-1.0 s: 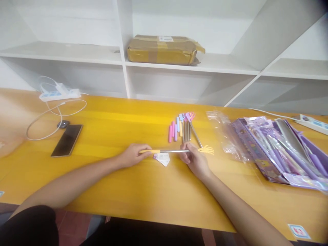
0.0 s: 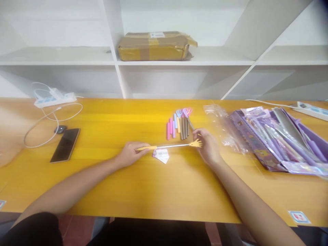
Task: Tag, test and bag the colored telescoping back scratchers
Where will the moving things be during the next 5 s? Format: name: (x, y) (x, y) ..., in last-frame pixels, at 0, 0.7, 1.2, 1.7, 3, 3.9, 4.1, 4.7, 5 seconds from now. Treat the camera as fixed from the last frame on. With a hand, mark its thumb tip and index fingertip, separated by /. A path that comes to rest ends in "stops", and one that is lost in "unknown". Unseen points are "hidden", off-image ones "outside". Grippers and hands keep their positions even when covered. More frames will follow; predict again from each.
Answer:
telescoping metal back scratcher with yellow claw: (178, 146) (174, 154) (177, 158) (176, 164) (171, 131) (167, 124) (168, 122) (183, 86) (183, 87)
yellow handle grip: (147, 148) (148, 155) (151, 159) (152, 164) (156, 129) hidden hidden (103, 91) (107, 92)
left hand: (149, 149)/(151, 148) (150, 157)/(153, 155) (151, 160)/(155, 156) (152, 167)/(156, 161) (153, 132)/(150, 134) (154, 126)/(149, 125) (152, 125)/(148, 125) (104, 93)/(107, 90) (111, 95)/(110, 93)
right hand: (199, 130)/(193, 134) (183, 142)/(183, 150) (190, 142)/(186, 148) (184, 146)/(184, 157) (172, 135)/(177, 135) (180, 123)/(171, 125) (178, 123)/(173, 123) (255, 82)/(242, 86) (249, 84)/(241, 86)

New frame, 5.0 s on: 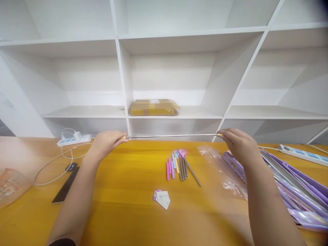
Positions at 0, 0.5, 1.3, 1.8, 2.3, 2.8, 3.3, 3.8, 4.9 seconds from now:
telescoping metal back scratcher with yellow claw: (174, 136) (176, 134) (172, 147) (167, 159) (170, 155) (165, 162) (161, 164) (161, 161) (178, 131)
yellow handle grip: (124, 137) (123, 134) (152, 148) (155, 157) (153, 156) (153, 161) (150, 163) (137, 159) (103, 131)
left hand: (127, 140)/(125, 138) (121, 135)/(124, 133) (147, 148)/(147, 147) (153, 157)/(153, 155) (151, 157)/(150, 155) (150, 162)/(147, 164) (147, 165)/(144, 167) (146, 162)/(144, 166) (107, 134)/(101, 136)
right hand: (220, 135)/(217, 136) (225, 137)/(219, 137) (196, 147)/(188, 146) (175, 160)/(176, 161) (176, 157)/(177, 158) (171, 164)/(173, 168) (169, 166)/(170, 171) (177, 161)/(169, 163) (248, 134)/(238, 131)

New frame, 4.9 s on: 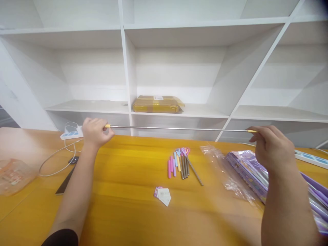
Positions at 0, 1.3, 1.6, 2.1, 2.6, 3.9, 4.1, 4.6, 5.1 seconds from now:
telescoping metal back scratcher with yellow claw: (182, 128) (183, 126) (180, 127) (180, 130) (167, 147) (165, 158) stops
yellow handle grip: (106, 126) (106, 121) (105, 122) (111, 125) (150, 145) (142, 149) (142, 149) stops
left hand: (109, 129)/(104, 131) (110, 124)/(106, 126) (109, 125)/(104, 127) (114, 128)/(112, 129) (152, 147)/(152, 146) (152, 155)/(154, 156) (152, 154)/(153, 156) (152, 154)/(153, 155) (150, 155)/(150, 158)
right hand: (257, 134)/(246, 131) (250, 134)/(243, 132) (244, 135)/(239, 133) (244, 139)/(236, 136) (186, 150)/(176, 148) (173, 160)/(173, 163) (172, 160)/(172, 162) (171, 160)/(170, 160) (171, 161)/(171, 166)

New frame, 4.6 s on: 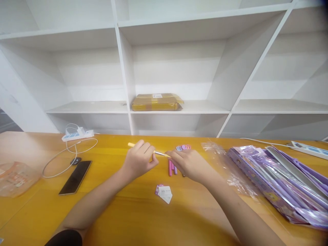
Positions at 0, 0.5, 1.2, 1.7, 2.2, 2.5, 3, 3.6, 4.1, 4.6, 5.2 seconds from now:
telescoping metal back scratcher with yellow claw: (164, 155) (163, 156) (176, 131) (175, 127) (178, 127) (180, 127) (178, 127) (182, 127) (185, 127) (162, 146) (159, 150)
yellow handle grip: (140, 148) (139, 147) (92, 128) (94, 125) (99, 125) (103, 125) (99, 123) (104, 125) (110, 126) (136, 143) (129, 145)
left hand: (151, 153)/(152, 154) (149, 153)/(150, 157) (103, 130)/(102, 131) (104, 128)/(103, 130) (107, 128)/(106, 130) (111, 128)/(113, 127) (108, 126)/(112, 125) (113, 127)/(115, 127) (124, 128)/(125, 129) (146, 147)/(148, 146) (140, 149)/(140, 151)
right hand: (170, 158)/(169, 158) (170, 160)/(170, 164) (245, 132)/(237, 128) (245, 131)/(237, 128) (242, 131)/(237, 130) (244, 132)/(238, 131) (244, 133)/(236, 130) (248, 133)/(240, 129) (245, 132)/(236, 128) (174, 149)/(173, 149) (172, 153)/(170, 156)

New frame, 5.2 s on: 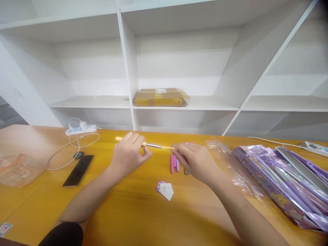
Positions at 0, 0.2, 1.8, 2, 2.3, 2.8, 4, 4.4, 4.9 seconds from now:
telescoping metal back scratcher with yellow claw: (161, 147) (161, 146) hidden (226, 118) (206, 121) (197, 127) (198, 136) (182, 143) (194, 140)
yellow handle grip: (130, 141) (129, 141) hidden hidden (108, 124) (115, 123) (106, 131) (130, 141) (135, 140)
left hand: (142, 145)/(141, 148) (140, 145)/(141, 147) (60, 119)/(66, 122) (99, 124)/(100, 122) (116, 130)/(124, 123) (116, 125)/(123, 123) (116, 129)/(125, 131) (138, 146)/(145, 144) (123, 132)/(128, 140)

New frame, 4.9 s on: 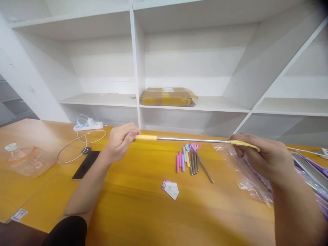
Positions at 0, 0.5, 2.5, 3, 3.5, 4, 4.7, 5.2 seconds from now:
telescoping metal back scratcher with yellow claw: (205, 141) (185, 154) (167, 141) (175, 156) (176, 172) (184, 163) (180, 172) (173, 182)
yellow handle grip: (145, 137) (166, 154) (159, 152) hidden hidden hidden hidden hidden
clear plastic sleeve bag: hidden hidden (246, 160) (162, 158) (169, 186) (148, 159) (152, 163) (145, 159)
left hand: (134, 129)/(138, 137) (159, 147)/(164, 154) (164, 150)/(163, 148) (174, 173)/(174, 170) (171, 201)/(166, 198) (153, 161)/(150, 163) (158, 166)/(157, 169) (155, 164)/(156, 174)
right hand: (245, 145)/(238, 150) (198, 153)/(187, 153) (248, 151)/(249, 153) (171, 173)/(164, 169) (167, 179)/(165, 179) (187, 169)/(180, 174) (171, 188)/(169, 179) (165, 201)/(166, 188)

